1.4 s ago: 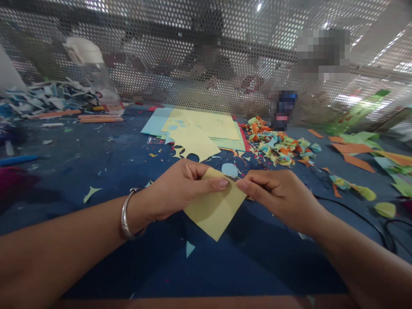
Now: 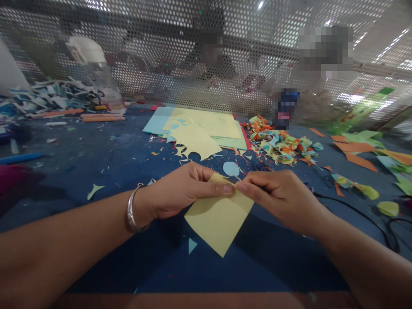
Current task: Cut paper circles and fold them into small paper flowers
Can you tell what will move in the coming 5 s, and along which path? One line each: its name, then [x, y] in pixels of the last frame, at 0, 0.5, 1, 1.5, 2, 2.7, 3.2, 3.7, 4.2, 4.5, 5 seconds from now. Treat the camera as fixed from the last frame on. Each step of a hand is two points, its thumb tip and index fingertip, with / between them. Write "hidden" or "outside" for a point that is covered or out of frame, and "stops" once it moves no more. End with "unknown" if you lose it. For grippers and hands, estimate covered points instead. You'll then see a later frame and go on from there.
small yellow paper sheet: [220, 215] [218, 217] [223, 212] [224, 219] [221, 230] [223, 234] [216, 230] [159, 186] stops
thin yellow paper strip: hidden hidden hidden hidden hidden hidden hidden [224, 199] [225, 183] [225, 171] [219, 172]
dark red thread snips: [238, 182] hidden hidden hidden hidden hidden hidden [249, 163] [247, 161] [241, 174] [241, 191]
left hand: [244, 192]/[235, 203] [243, 192]/[235, 202] [238, 186]/[239, 197] [241, 188]/[238, 202] [242, 193]/[234, 205] [237, 195]/[234, 203] [234, 196]/[228, 208] [208, 174]/[203, 174] [226, 197]/[223, 203] [226, 177]/[218, 179] [226, 171]/[223, 164]
right hand: [235, 184]/[253, 204] [235, 185]/[257, 203] [236, 182]/[258, 201] [236, 184]/[257, 203] [234, 186]/[260, 203] [234, 187]/[260, 206] [234, 185]/[258, 203] [248, 163]/[263, 185] [248, 164]/[265, 184] [237, 176]/[257, 192] [237, 192]/[251, 202]

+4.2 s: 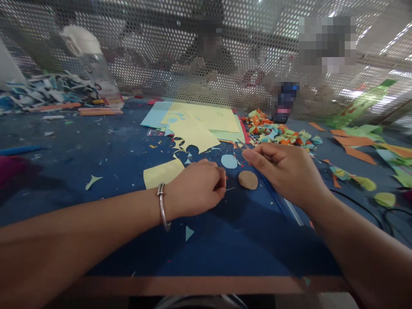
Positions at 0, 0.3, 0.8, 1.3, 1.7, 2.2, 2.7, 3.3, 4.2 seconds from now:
thin yellow paper strip: [221, 172] [221, 159] [215, 161] [222, 158] [218, 156] [221, 160] [218, 161] [223, 170] [225, 173]
dark red thread snips: [243, 150] [238, 165] [237, 181] hidden hidden hidden hidden hidden [245, 195]
left hand: [223, 188]/[219, 193] [221, 165]/[214, 168] [222, 160]/[219, 154] [226, 162]/[221, 157] [222, 159]/[217, 156] [228, 163]/[218, 159] [224, 158]/[212, 151] [226, 166]/[216, 160] [231, 181]/[225, 184]
right hand: [243, 152]/[261, 173] [233, 166]/[253, 182] [233, 183]/[248, 192] [229, 184]/[219, 179] [233, 179]/[220, 172] [230, 183]/[221, 180] [229, 182]/[223, 176] [233, 177]/[224, 177] [227, 176]/[230, 176]

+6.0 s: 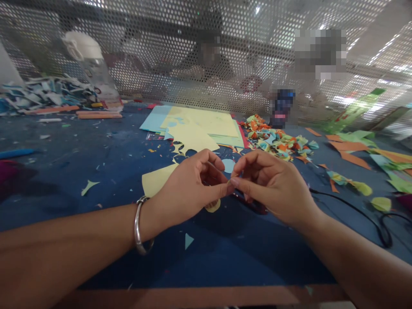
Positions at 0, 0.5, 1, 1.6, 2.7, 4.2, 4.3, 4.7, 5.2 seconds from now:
thin yellow paper strip: [230, 180] [231, 174] [230, 178] [230, 178] [224, 167] hidden hidden hidden [228, 176]
blue pen refill: hidden hidden hidden hidden [277, 204] [259, 213] [259, 207] [255, 180] [255, 182]
left hand: [236, 192]/[223, 173] [235, 185]/[220, 170] [237, 186]/[221, 171] [235, 186]/[220, 171] [228, 173]/[215, 163] [227, 175]/[222, 169] [226, 174]/[223, 169] [229, 173]/[226, 170] [234, 180]/[230, 172]
right hand: [231, 181]/[237, 175] [229, 178]/[231, 171] [229, 179]/[234, 178] [230, 179]/[234, 178] [278, 194]/[282, 201] [265, 208]/[267, 217] unknown

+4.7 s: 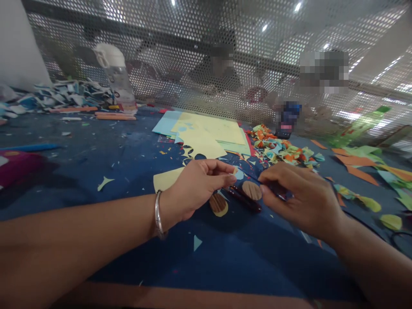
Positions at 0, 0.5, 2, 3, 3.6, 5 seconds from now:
thin yellow paper strip: hidden [239, 181] [238, 189] [239, 191] hidden hidden
blue pen refill: [265, 186] [264, 188] [264, 194] [267, 195] [268, 196] [265, 200]
left hand: [240, 178]/[236, 175] [244, 185]/[241, 178] [252, 175]/[234, 191] [249, 186]/[243, 186] [243, 186]/[245, 175] [242, 193]/[233, 187]
right hand: [264, 184]/[262, 187] [258, 187]/[253, 190] [257, 193]/[249, 195] [260, 194]/[255, 198] [258, 193]/[255, 199] [254, 199]/[252, 204]

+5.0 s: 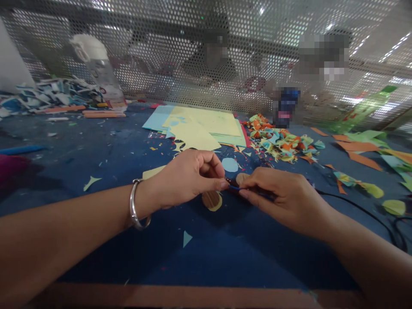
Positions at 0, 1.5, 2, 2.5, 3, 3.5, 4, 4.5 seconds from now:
thin yellow paper strip: hidden [221, 178] [218, 168] [215, 161] [223, 169] [234, 186] stops
blue pen refill: [256, 191] [258, 188] [262, 184] [268, 180] [272, 201] stops
left hand: [232, 186]/[222, 180] [222, 185]/[220, 166] [219, 169]/[212, 152] [216, 164]/[210, 152] [225, 169]/[217, 164] [235, 187]/[228, 180] [235, 184]/[227, 180] [236, 186]/[230, 181]
right hand: [244, 192]/[243, 196] [247, 187]/[248, 197] [251, 184]/[250, 191] [265, 181]/[277, 192] [256, 182]/[256, 188] [243, 187]/[232, 184] [243, 186]/[234, 186] [243, 186]/[236, 188]

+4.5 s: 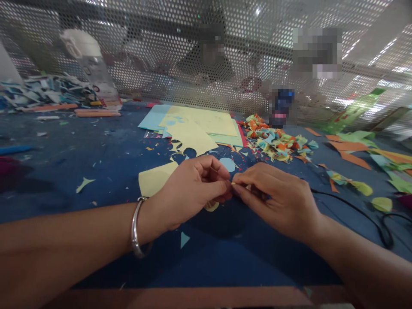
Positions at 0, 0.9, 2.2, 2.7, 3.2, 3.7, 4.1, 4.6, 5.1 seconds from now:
thin yellow paper strip: [232, 184] hidden hidden hidden hidden [217, 178] [216, 173] [215, 172] [213, 172]
blue pen refill: [268, 201] [268, 201] [268, 201] [268, 201] [262, 199] [260, 200] [260, 205] [256, 212] [261, 198]
brown cardboard circle template: hidden hidden [211, 196] [200, 195] [189, 194] stops
left hand: [233, 186]/[227, 181] [217, 194]/[215, 189] [224, 199]/[225, 188] [222, 196]/[222, 199] [223, 172]/[220, 171] [222, 171]/[222, 172] [218, 173]/[220, 165] [220, 164]/[217, 159] [216, 172]/[221, 166]
right hand: [240, 186]/[233, 188] [239, 193]/[235, 197] [235, 189]/[234, 194] [267, 180]/[270, 186] [267, 191]/[260, 195] [270, 197]/[262, 203] [269, 203]/[266, 212] [264, 211]/[262, 223] [265, 198]/[257, 201]

